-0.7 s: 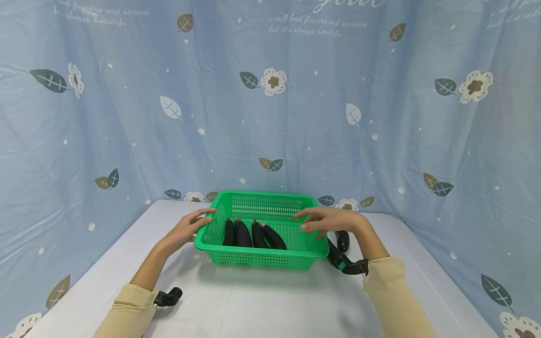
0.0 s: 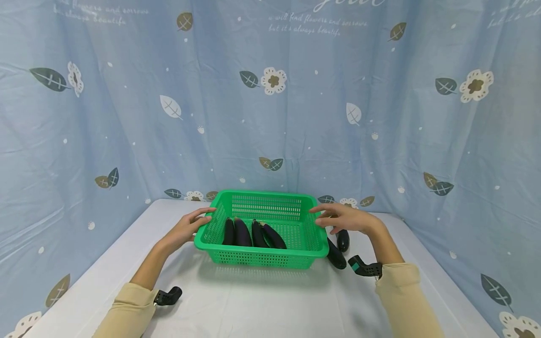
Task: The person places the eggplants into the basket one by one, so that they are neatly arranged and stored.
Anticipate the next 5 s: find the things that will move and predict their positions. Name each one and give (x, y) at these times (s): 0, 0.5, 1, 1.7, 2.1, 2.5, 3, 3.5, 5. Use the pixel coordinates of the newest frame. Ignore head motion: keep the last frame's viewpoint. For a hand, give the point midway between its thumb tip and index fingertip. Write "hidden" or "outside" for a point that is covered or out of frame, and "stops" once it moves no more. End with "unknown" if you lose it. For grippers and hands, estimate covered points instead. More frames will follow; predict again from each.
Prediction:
right hand: (313, 219) (323, 221) (327, 224) (329, 226) (335, 225) (339, 224) (344, 225) (344, 229) (341, 233)

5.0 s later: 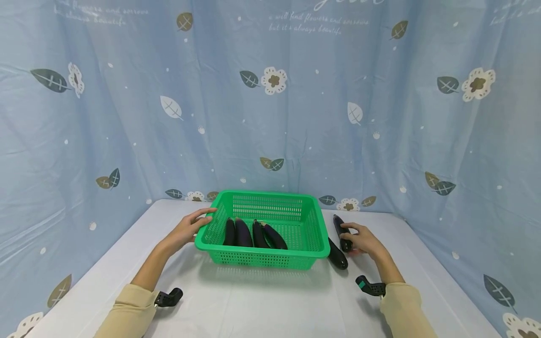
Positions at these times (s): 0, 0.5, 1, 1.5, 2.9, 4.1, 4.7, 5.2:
dark purple eggplant: (342, 233) (341, 233) (342, 231) (342, 231) (346, 225) (345, 218) (342, 214) (337, 213)
right hand: (342, 233) (343, 230) (344, 230) (345, 230) (348, 224) (349, 215) (345, 212) (340, 211)

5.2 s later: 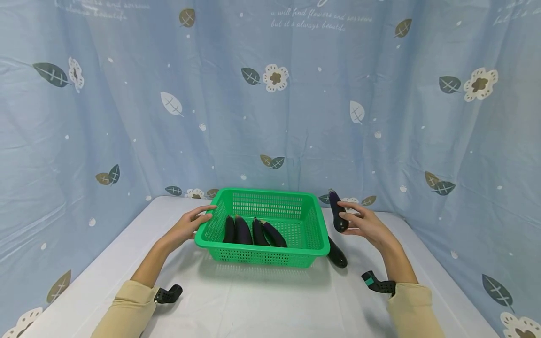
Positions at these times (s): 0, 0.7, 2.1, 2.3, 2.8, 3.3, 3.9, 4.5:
dark purple eggplant: (337, 211) (331, 212) (317, 213) (313, 214) (304, 218) (296, 225) (291, 232) (285, 236)
right hand: (340, 209) (332, 211) (316, 213) (313, 214) (302, 217) (291, 224) (285, 233) (279, 237)

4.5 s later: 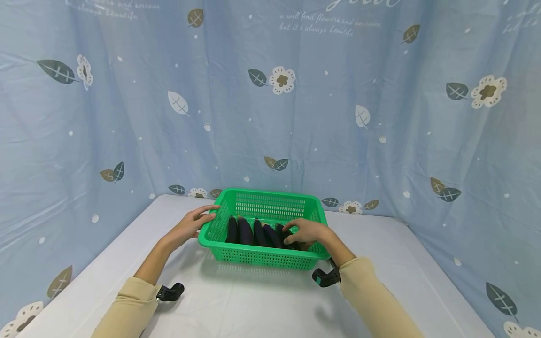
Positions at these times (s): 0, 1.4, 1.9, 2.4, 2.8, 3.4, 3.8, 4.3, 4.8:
right hand: (282, 239) (281, 241) (287, 232) (309, 220) (323, 218) (330, 230) (331, 235) (331, 243) (329, 248)

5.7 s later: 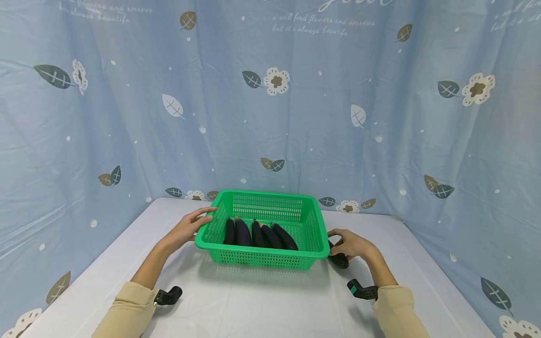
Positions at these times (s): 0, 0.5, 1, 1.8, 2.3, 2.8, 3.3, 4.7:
dark purple eggplant: (336, 254) (339, 250) (339, 242) (340, 229) (337, 215) (325, 211) (310, 212) (294, 231)
right hand: (327, 247) (331, 245) (336, 238) (337, 226) (332, 213) (320, 209) (305, 209) (288, 229)

